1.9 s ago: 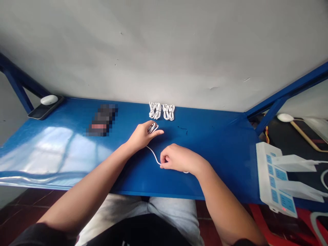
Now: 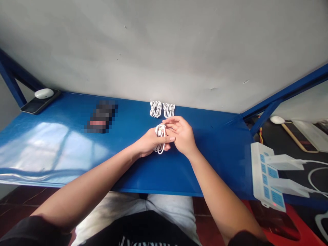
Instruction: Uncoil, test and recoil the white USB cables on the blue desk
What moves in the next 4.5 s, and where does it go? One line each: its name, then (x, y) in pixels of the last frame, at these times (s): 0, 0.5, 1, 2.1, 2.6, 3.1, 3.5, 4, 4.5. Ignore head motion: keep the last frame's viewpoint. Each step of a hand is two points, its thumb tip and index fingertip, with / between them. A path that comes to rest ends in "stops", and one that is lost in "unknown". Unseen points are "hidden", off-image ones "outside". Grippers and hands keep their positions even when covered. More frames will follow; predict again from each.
white USB cable: (160, 138) (159, 130) (158, 131) (162, 131) (164, 132) (166, 131) (166, 131) (167, 131) (166, 128)
left hand: (176, 138)/(171, 138) (172, 136)/(163, 131) (167, 129)/(164, 130) (169, 142)/(167, 127) (166, 136)/(172, 128) (164, 137)/(163, 120) (162, 132)/(163, 124) (169, 131)/(168, 124) (168, 128)/(169, 126)
right hand: (164, 129)/(169, 122) (161, 129)/(166, 122) (164, 129)/(166, 126) (159, 134)/(161, 131) (162, 131)/(164, 129) (163, 128)/(164, 126) (160, 129)/(162, 126) (162, 129)/(164, 126) (164, 131)/(166, 128)

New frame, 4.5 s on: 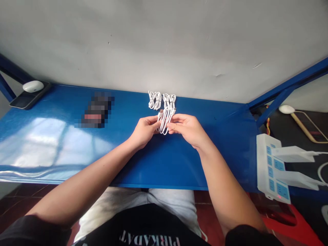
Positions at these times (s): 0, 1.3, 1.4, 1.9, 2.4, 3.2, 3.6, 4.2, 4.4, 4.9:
left hand: (168, 121)/(169, 119) (164, 117)/(166, 112) (163, 116)/(166, 113) (163, 116)/(167, 113) (167, 128)/(170, 123) (163, 120)/(167, 116) (165, 117)/(166, 116) (164, 118)/(164, 115) (163, 117)/(165, 115) (162, 116)/(166, 112)
right hand: (164, 124)/(166, 121) (162, 122)/(162, 124) (161, 122)/(161, 124) (162, 120)/(161, 119) (169, 125)/(170, 130) (162, 125)/(161, 127) (165, 123)/(160, 128) (161, 124)/(159, 124) (162, 124)/(162, 125) (164, 122)/(168, 111)

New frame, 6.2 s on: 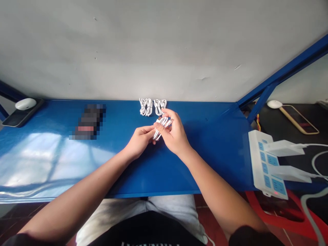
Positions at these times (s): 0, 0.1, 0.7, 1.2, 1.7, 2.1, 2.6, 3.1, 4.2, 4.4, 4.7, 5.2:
white USB cable: (161, 128) (163, 129) (162, 136) (156, 129) (154, 129) (158, 127) (158, 129) (158, 126) (155, 125) (155, 124) (156, 123) (150, 120)
small black twist tie: hidden hidden hidden (176, 123) (173, 121) (158, 126) (157, 127) (156, 127) (153, 128) (152, 127) (154, 127) (151, 125)
left hand: (161, 130)/(161, 136) (164, 134)/(164, 139) (162, 138)/(166, 140) (158, 133)/(164, 130) (157, 132)/(161, 130) (161, 132)/(158, 138) (162, 133)/(161, 142) (161, 133)/(164, 137) (157, 130)/(158, 135) (156, 129)/(156, 135) (155, 124)/(155, 135) (151, 121)/(151, 130)
right hand: (156, 124)/(162, 109) (156, 124)/(164, 107) (155, 125)/(158, 129) (180, 122)/(179, 120) (173, 120)/(173, 121) (158, 129)/(163, 129) (156, 130)/(161, 129) (153, 127)/(167, 125) (152, 129)/(168, 127) (152, 130)/(167, 127) (152, 129)/(163, 126) (152, 128)/(155, 129)

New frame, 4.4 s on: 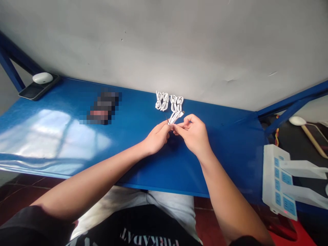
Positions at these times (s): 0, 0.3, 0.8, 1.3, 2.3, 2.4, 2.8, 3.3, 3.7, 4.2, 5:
left hand: (173, 125)/(173, 131) (175, 119)/(172, 130) (172, 115)/(169, 125) (173, 117)/(170, 128) (170, 118)/(170, 126) (170, 118)/(167, 124) (171, 117)/(171, 123) (182, 129)/(179, 125) (180, 126)/(180, 127) (179, 124)/(177, 128) (178, 125)/(175, 130)
right hand: (171, 125)/(186, 125) (171, 124)/(182, 123) (172, 123)/(173, 124) (173, 123)/(175, 128) (170, 128)/(177, 109) (171, 127)/(177, 108) (172, 124)/(183, 104) (176, 127)/(181, 105) (177, 125)/(180, 106) (176, 126)/(181, 108) (177, 124)/(182, 116)

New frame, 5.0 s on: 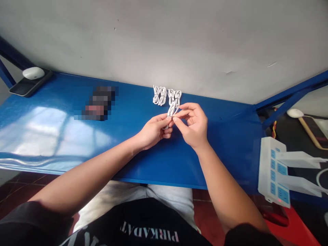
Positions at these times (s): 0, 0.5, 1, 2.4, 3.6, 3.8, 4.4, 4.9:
white USB cable: (171, 114) (168, 115) (172, 117) (166, 111) (170, 114) (166, 113) (170, 113) (164, 113)
left hand: (175, 118)/(172, 124) (171, 116)/(172, 118) (175, 121)/(174, 124) (170, 111)/(165, 119) (174, 117)/(170, 122) (172, 113)/(168, 121) (172, 117)/(170, 121) (170, 110)/(170, 121)
right hand: (174, 118)/(179, 109) (175, 118)/(173, 116) (174, 123)/(175, 122) (169, 118)/(168, 119) (170, 122)/(171, 122) (173, 120)/(171, 124) (170, 118)/(169, 119) (172, 115)/(166, 118)

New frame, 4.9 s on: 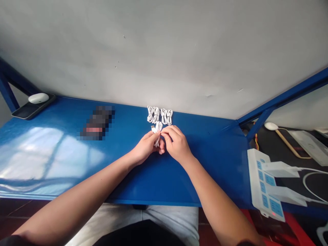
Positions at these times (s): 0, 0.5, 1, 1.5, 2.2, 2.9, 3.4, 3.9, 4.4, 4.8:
white USB cable: (157, 132) (161, 132) (139, 117) (144, 113) (145, 113) (145, 113) (145, 113) (138, 115) (135, 119) (139, 119)
left hand: (162, 130)/(164, 139) (163, 135)/(164, 135) (143, 119)/(141, 117) (143, 110)/(143, 111) unknown
right hand: (165, 134)/(160, 136) (168, 130)/(165, 132) (169, 130)/(166, 130) (171, 131)/(170, 130) (160, 137)/(174, 125) (162, 138)/(172, 126) unknown

